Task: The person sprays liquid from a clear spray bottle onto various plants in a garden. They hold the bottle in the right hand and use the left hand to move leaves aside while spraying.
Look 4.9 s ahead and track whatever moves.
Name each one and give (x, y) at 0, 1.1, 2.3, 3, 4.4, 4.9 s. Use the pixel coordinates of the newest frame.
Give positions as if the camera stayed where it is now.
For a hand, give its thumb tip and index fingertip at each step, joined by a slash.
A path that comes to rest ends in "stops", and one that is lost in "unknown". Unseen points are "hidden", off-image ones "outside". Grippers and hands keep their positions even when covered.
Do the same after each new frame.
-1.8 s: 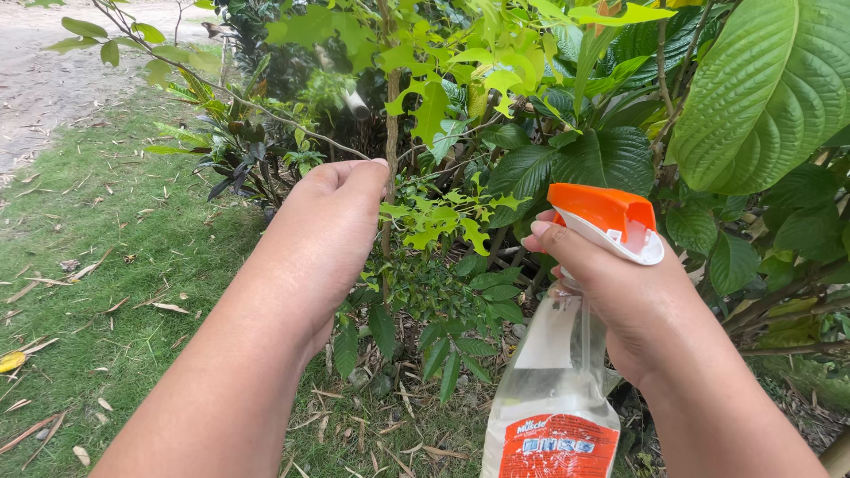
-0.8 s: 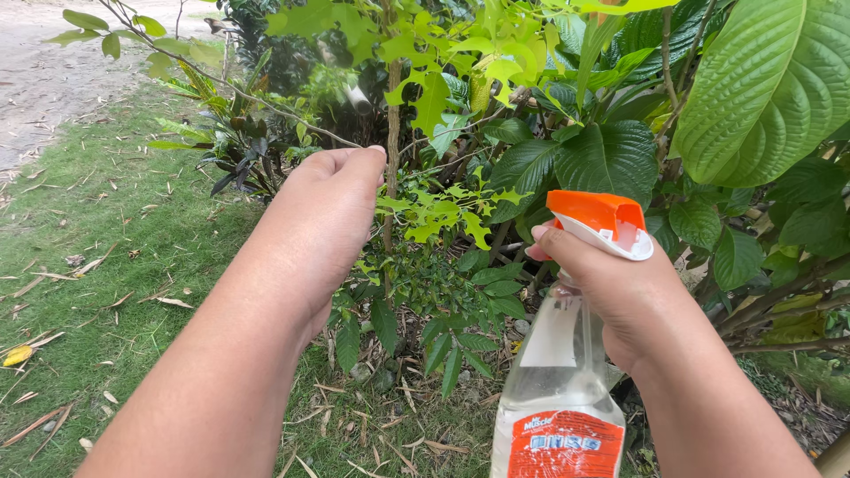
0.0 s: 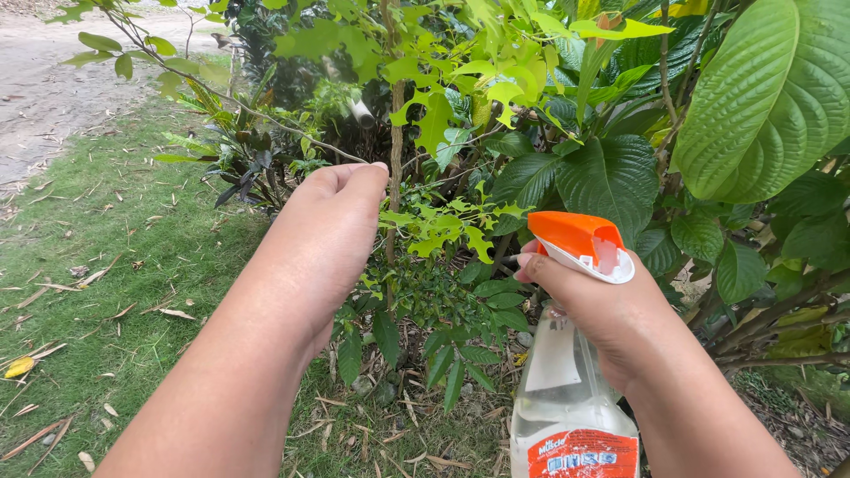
clear spray bottle with orange trigger head and label: (566, 364) (549, 373) (587, 370) (599, 352) (534, 404) (524, 402)
left hand: (376, 170)/(386, 183) (354, 177)/(363, 188) (342, 164)/(353, 178) (331, 157)/(351, 194) (328, 175)/(331, 188) (324, 197)/(328, 204)
right hand: (528, 260)/(526, 246) (504, 273)/(503, 259) (558, 268)/(560, 254) (574, 245)/(585, 234) (493, 306)/(497, 307) (492, 323)/(495, 311)

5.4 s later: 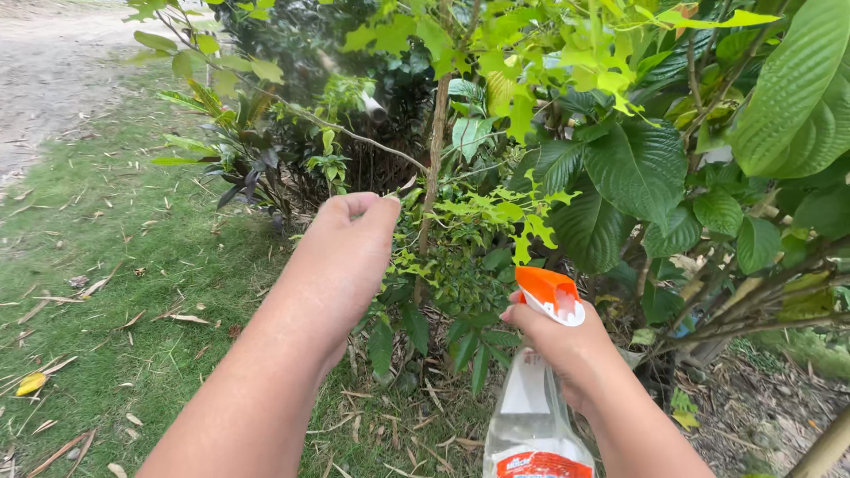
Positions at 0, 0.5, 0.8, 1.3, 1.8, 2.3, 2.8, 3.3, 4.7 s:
clear spray bottle with orange trigger head and label: (534, 392) (539, 405) (535, 423) (535, 423) (519, 412) (545, 438) (546, 429) (531, 415) (526, 421)
left hand: (392, 201)/(378, 210) (421, 248)/(406, 240) (424, 255)/(406, 252) (426, 261)/(406, 257) (435, 257)/(417, 256) (433, 257)/(422, 257) (431, 260)/(427, 265) stops
right hand: (510, 314)/(514, 302) (517, 298)/(522, 294) (521, 321)/(522, 315) (508, 321)/(510, 314) (495, 317)/(502, 300) (526, 329)/(531, 325) (534, 331)/(541, 321) (511, 319)/(522, 315) (511, 329)/(516, 310)

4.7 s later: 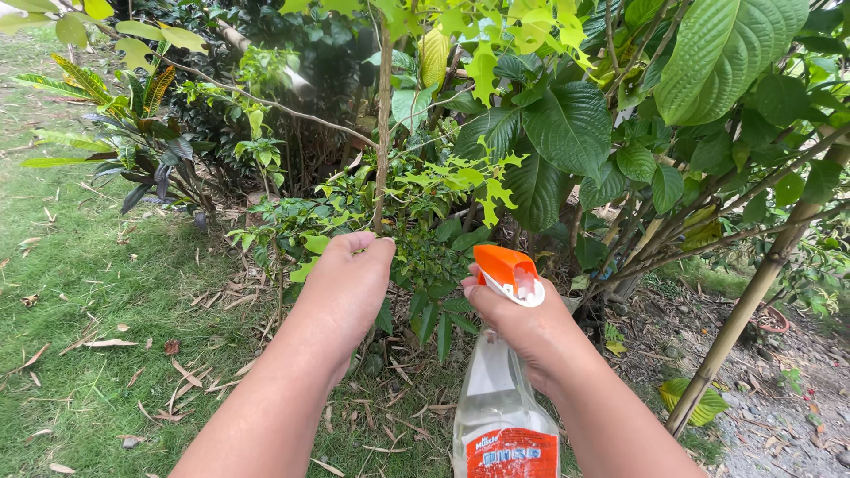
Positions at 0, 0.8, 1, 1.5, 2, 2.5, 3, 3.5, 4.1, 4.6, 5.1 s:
clear spray bottle with orange trigger head and label: (498, 374) (466, 365) (451, 362) (442, 357) (436, 346) (428, 344) (436, 343) (432, 347) (424, 355) (440, 333) (442, 336)
left hand: (389, 239)/(379, 245) (380, 240)/(370, 246) (368, 244)/(360, 253) (339, 235)/(330, 234) (338, 234)/(323, 238) (333, 236)/(323, 237) (326, 233)/(338, 242) (330, 221)/(324, 229) (330, 220)/(312, 223) (309, 216)/(289, 217) (296, 212)/(274, 215)
right hand: (473, 293)/(474, 275) (429, 285)/(433, 273) (406, 274)/(410, 263) (388, 270)/(389, 260) (396, 264)/(401, 253) (378, 266)/(384, 252) (384, 262)/(387, 252) (391, 261)/(393, 254) (378, 276)/(380, 261) (396, 251)/(398, 237) (390, 252)/(393, 243)

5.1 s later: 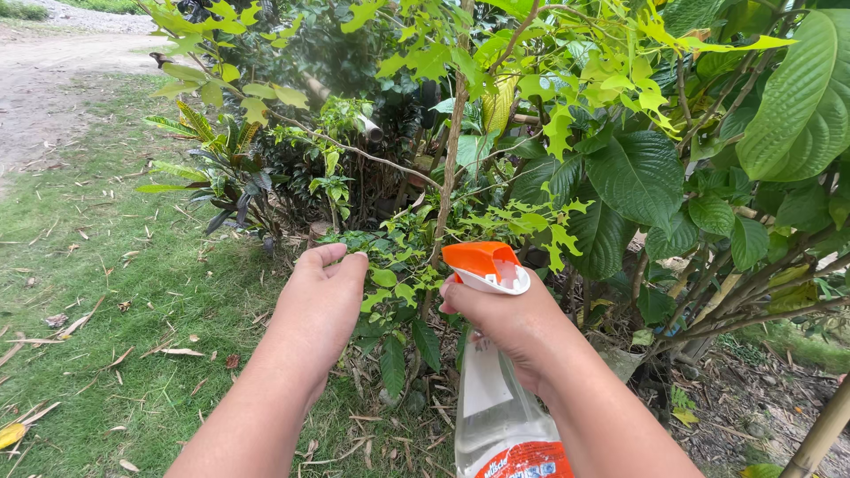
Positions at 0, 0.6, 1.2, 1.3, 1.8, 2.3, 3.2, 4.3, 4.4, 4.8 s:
clear spray bottle with orange trigger head and label: (493, 382) (480, 389) (478, 382) (481, 387) (469, 386) (477, 384) (493, 390) (490, 391) (500, 393) (512, 393)
left hand: (363, 252)/(341, 252) (362, 255)/(340, 255) (366, 254)/(346, 254) (366, 254)/(348, 255) (364, 252)/(346, 253) (365, 255)/(347, 255) (366, 259)/(351, 253) (383, 257)/(366, 257) (382, 257)/(365, 257) (384, 263)/(372, 257)
right hand: (446, 294)/(448, 285) (442, 302)/(447, 298) (435, 293)/(439, 290) (434, 296)/(437, 293) (421, 307)/(426, 297) (431, 291)/(432, 282) (457, 304)/(461, 289) (445, 308)/(451, 297) (450, 302)/(456, 300) (471, 296)/(477, 295)

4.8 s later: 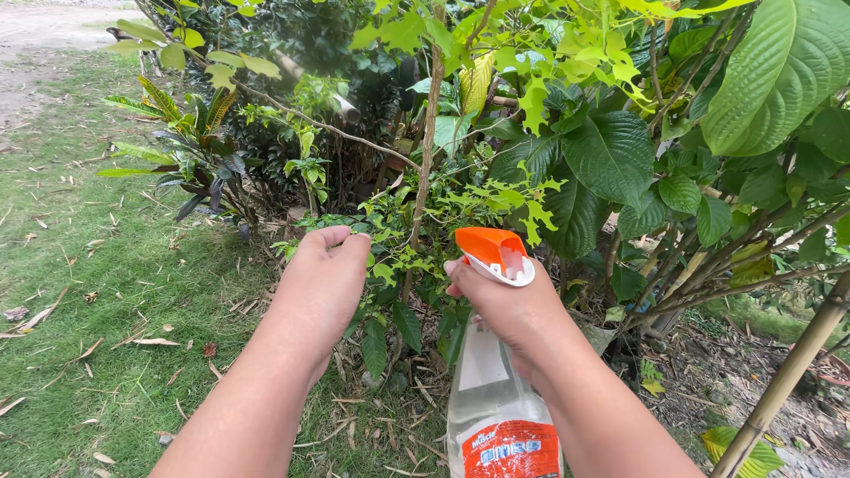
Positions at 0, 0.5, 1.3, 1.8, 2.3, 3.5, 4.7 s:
clear spray bottle with orange trigger head and label: (491, 364) (498, 352) (499, 368) (506, 371) (513, 367) (548, 404) (574, 409)
left hand: (363, 238)/(351, 234) (371, 232)/(352, 233) (369, 237)/(351, 239) (386, 238)/(376, 238) (389, 227)/(371, 223) (418, 259)/(392, 256) (422, 258)/(397, 254)
right hand: (451, 272)/(457, 270) (466, 265)/(472, 252) (459, 290)/(461, 276) (469, 279)/(474, 267) (481, 274)/(487, 263) (524, 313)/(527, 309) (555, 319)/(563, 314)

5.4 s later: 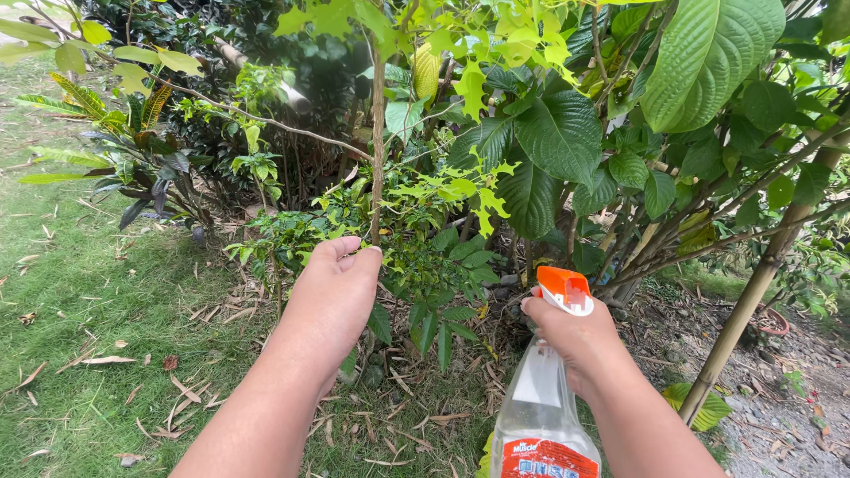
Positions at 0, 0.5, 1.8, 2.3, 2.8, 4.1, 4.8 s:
clear spray bottle with orange trigger head and label: (546, 385) (545, 383) (517, 378) (519, 363) (513, 352) (452, 343) (450, 351)
left hand: (375, 248)/(353, 246) (372, 249)/(351, 247) (369, 251)/(346, 247) (359, 247)/(338, 243) (349, 226)/(335, 219) (316, 202)/(306, 195) (330, 178)/(327, 177)
right hand: (526, 303)/(533, 297) (527, 304)/(532, 296) (493, 295)/(495, 291) (499, 281)/(504, 272) (483, 247)/(492, 247) (425, 240)/(439, 228) (424, 255)/(438, 245)

